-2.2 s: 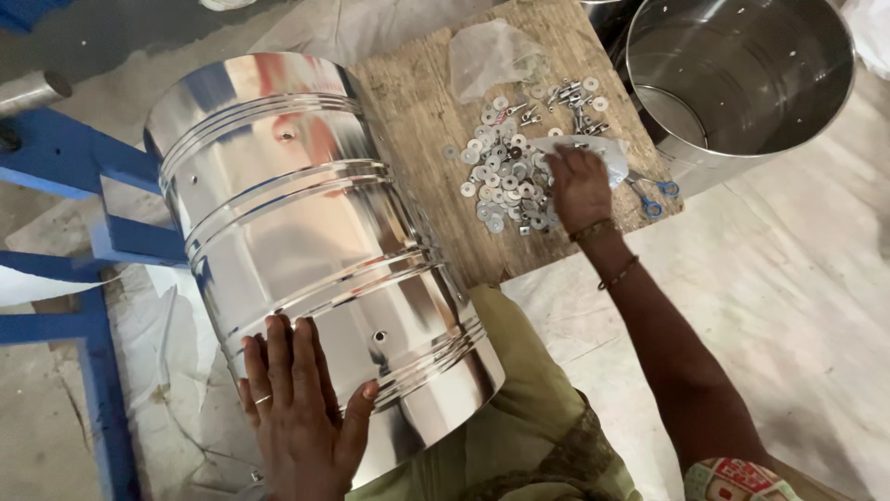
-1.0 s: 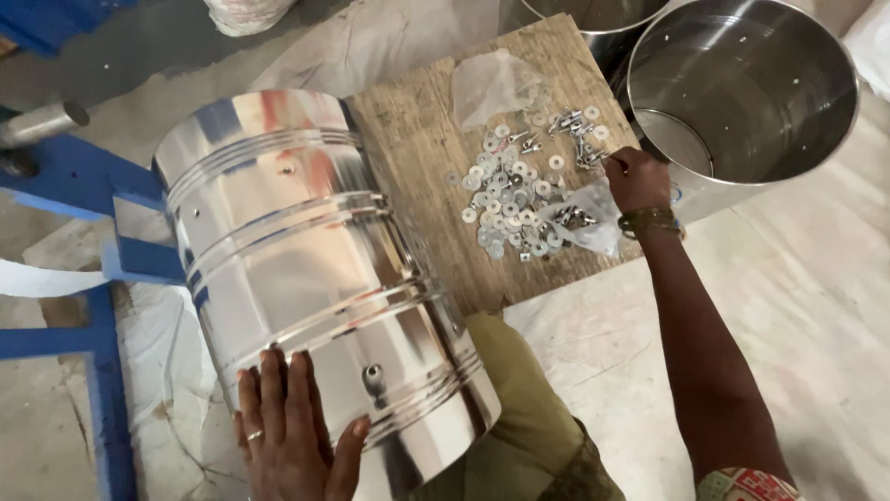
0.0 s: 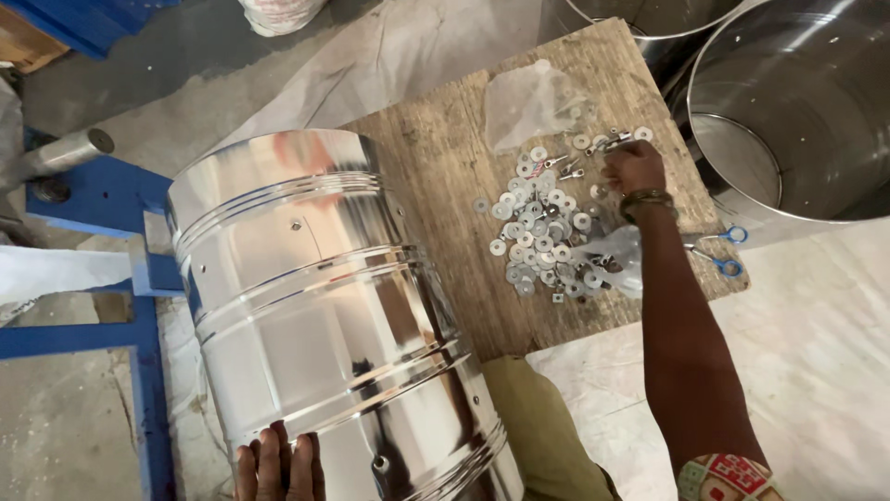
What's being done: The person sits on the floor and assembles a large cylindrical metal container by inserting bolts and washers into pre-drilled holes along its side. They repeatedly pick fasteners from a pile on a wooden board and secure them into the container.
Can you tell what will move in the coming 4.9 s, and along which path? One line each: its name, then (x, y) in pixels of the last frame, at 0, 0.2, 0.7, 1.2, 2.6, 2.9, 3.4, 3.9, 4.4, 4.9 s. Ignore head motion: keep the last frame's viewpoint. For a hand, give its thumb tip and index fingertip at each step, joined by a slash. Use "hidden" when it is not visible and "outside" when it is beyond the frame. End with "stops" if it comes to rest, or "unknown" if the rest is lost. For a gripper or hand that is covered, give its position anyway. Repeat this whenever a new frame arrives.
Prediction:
ribbed shiny steel container: (334, 327) (334, 330) (339, 334) (339, 333) (343, 330) (345, 328) (343, 333) (335, 347) (274, 424) (224, 469)
flat metal washer: hidden hidden hidden hidden hidden hidden hidden (577, 248) (435, 410) (321, 475)
small steel bolt: hidden hidden hidden hidden hidden hidden (562, 176) (571, 211) (432, 384) (347, 479)
left hand: (306, 444)/(295, 445) (310, 440)/(300, 437) (312, 438)/(303, 436) (310, 439)/(299, 432) (314, 434)/(304, 425) (316, 433)/(306, 426) (315, 439)/(304, 436) (373, 496)/(304, 427) outside outside
right hand: (609, 152)/(612, 148) (605, 179)/(612, 172) (590, 194)/(612, 177) (587, 202)/(597, 192) (587, 209)/(601, 200) (590, 193)/(593, 182) (574, 184)/(583, 184) (588, 216)/(574, 220) (435, 367)/(406, 363) (341, 475)/(316, 467)

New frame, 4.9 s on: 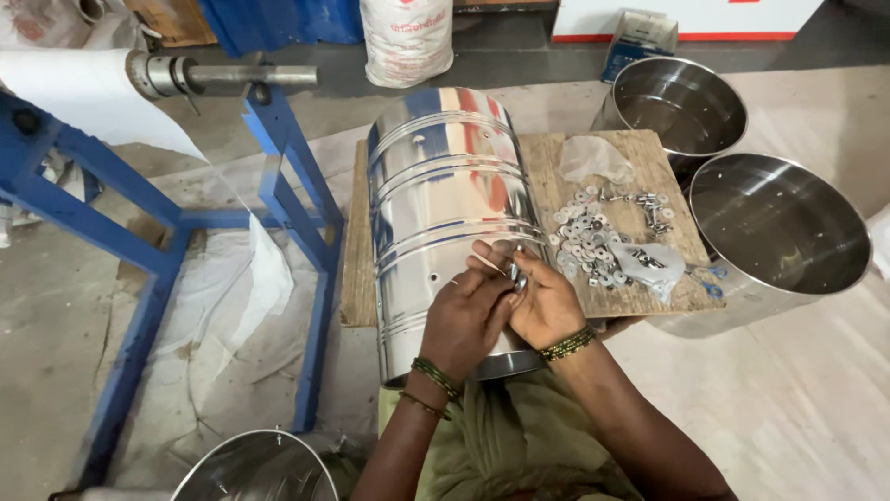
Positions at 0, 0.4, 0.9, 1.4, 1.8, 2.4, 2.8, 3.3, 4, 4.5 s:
flat metal washer: (495, 266) (429, 274) (448, 273) (464, 276) (466, 273) stops
small steel bolt: (516, 269) (519, 265) (489, 267) (467, 270) stops
left hand: (510, 301)/(509, 284) (420, 282)/(419, 279) (441, 278)/(432, 288) (455, 283)/(444, 289) (460, 289)/(446, 293) (463, 296)/(447, 294) stops
right hand: (521, 258)/(502, 252) (528, 257)/(506, 242) (499, 278)/(490, 273) (471, 267)/(470, 267) (469, 264)/(472, 262) (466, 272)/(475, 263) (472, 270)/(473, 267) (485, 266)/(495, 260) (572, 295)/(579, 295) (556, 352)/(553, 361)

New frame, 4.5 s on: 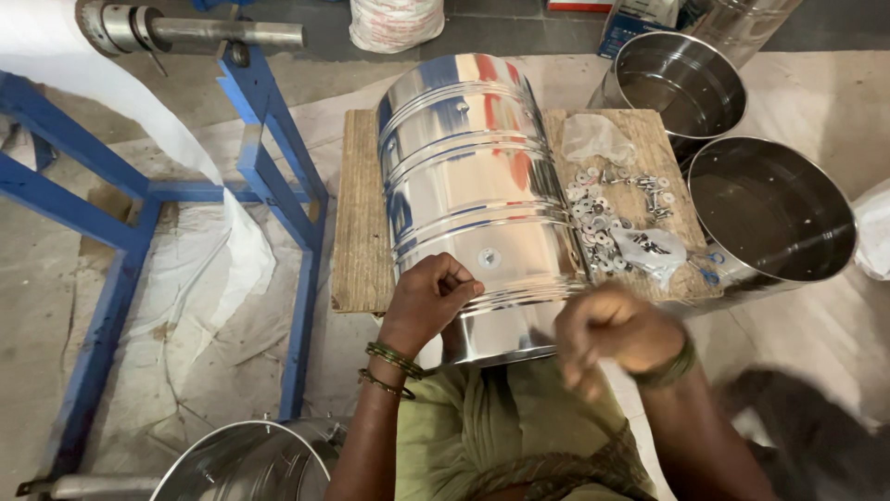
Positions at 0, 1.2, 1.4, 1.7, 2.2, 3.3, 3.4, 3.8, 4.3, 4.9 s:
left hand: (480, 288)/(465, 286) (504, 260)/(502, 248) (506, 261)/(505, 249) (508, 262)/(506, 250) (505, 263)/(502, 251) (506, 266)/(498, 254) stops
right hand: (591, 347)/(588, 357) (532, 291)/(518, 288) (533, 290)/(518, 286) (530, 291)/(514, 286) (524, 290)/(508, 283) (515, 289)/(495, 281) (522, 287)/(500, 279) (521, 290)/(504, 286) stops

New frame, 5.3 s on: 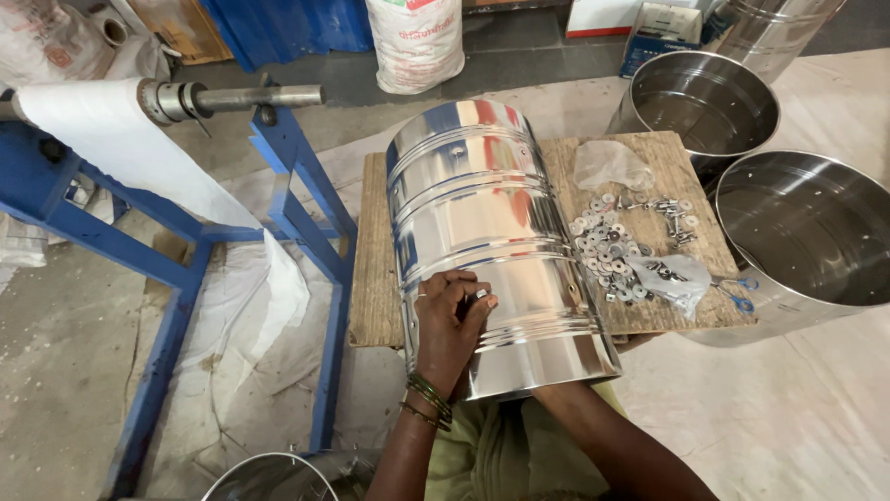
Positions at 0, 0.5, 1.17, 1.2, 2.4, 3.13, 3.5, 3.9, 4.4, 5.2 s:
ribbed shiny steel container: (489, 249) (488, 252) (490, 245) (487, 246) (487, 259) (515, 243) (517, 241) (520, 239) (507, 239) (481, 261)
small steel bolt: (481, 294) (480, 295) hidden hidden (411, 336) stops
flat metal washer: hidden hidden hidden hidden hidden hidden hidden (633, 280) (576, 259) (503, 302)
left hand: (492, 301)/(485, 290) (492, 304)/(483, 292) (489, 313)/(450, 272) (490, 320)/(439, 270) (504, 425)/(465, 349) (537, 371)/(503, 310) (535, 370)/(500, 311) (535, 365)/(502, 304) (543, 360)/(477, 294) (537, 374)/(483, 308)
right hand: (528, 317)/(511, 319) (530, 317)/(514, 322) (539, 377)/(529, 389) (543, 389)/(536, 402) (593, 375)/(600, 330) (637, 312)/(640, 301) (628, 297)/(635, 290) (629, 291)/(639, 280) (590, 260)/(590, 251) (503, 307)/(504, 298)

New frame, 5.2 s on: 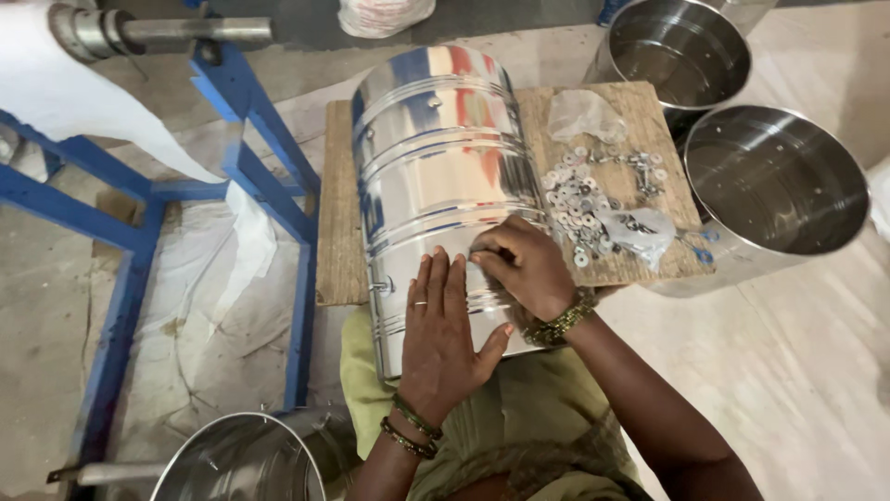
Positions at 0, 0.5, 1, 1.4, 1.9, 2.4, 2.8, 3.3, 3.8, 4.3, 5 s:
ribbed shiny steel container: (452, 209) (465, 198) (468, 203) (478, 201) (476, 198) (480, 202) (480, 204) (484, 203) (471, 174) (444, 192) (440, 203)
flat metal washer: (476, 252) (479, 258) (474, 265) (471, 271) (471, 271) (471, 276) (467, 284) (469, 277) (483, 254) (469, 255) (468, 262)
small steel bolt: hidden hidden hidden hidden hidden hidden hidden (652, 180) (538, 235) (490, 251) (473, 263)
left hand: (509, 324)/(455, 258) (505, 321)/(462, 260) (500, 326)/(456, 264) (500, 329)/(461, 267) (501, 330)/(461, 276) (503, 329)/(461, 279) (496, 331)/(455, 290) (502, 320)/(462, 277) (515, 304)/(474, 248) (511, 323)/(458, 263) (511, 329)/(456, 267)
right hand: (475, 257)/(476, 248) (489, 262)/(480, 252) (656, 232)/(652, 227) (633, 216)/(633, 211) (603, 207)/(604, 201) (663, 195)/(657, 193) (657, 197)/(658, 198) (642, 201)/(649, 198) (552, 230)/(538, 224) (501, 252)/(490, 242) (481, 263)/(465, 250)

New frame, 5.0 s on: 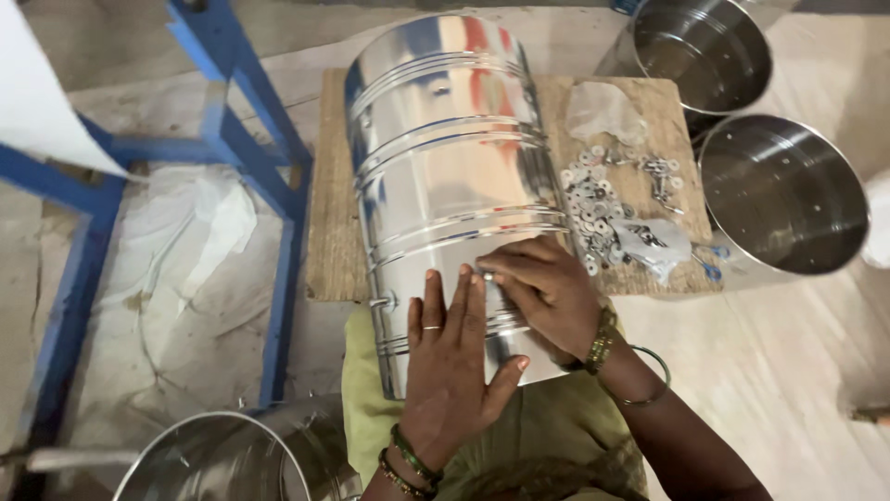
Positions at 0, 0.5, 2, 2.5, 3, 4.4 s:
ribbed shiny steel container: (459, 206) (480, 193) (480, 209) (524, 173) (502, 205) (486, 205)
small steel bolt: (488, 276) hidden hidden (512, 246) (510, 253) (523, 259)
left hand: (526, 355)/(470, 280) (530, 344)/(483, 270) (464, 319)/(444, 283) (536, 317)/(493, 243) (530, 257)/(517, 238) (535, 267)/(528, 259)
right hand: (498, 277)/(482, 262) (505, 272)/(485, 254) (688, 183)/(695, 188) (679, 249)/(667, 248) (496, 385)/(486, 380) (518, 287)/(493, 278)

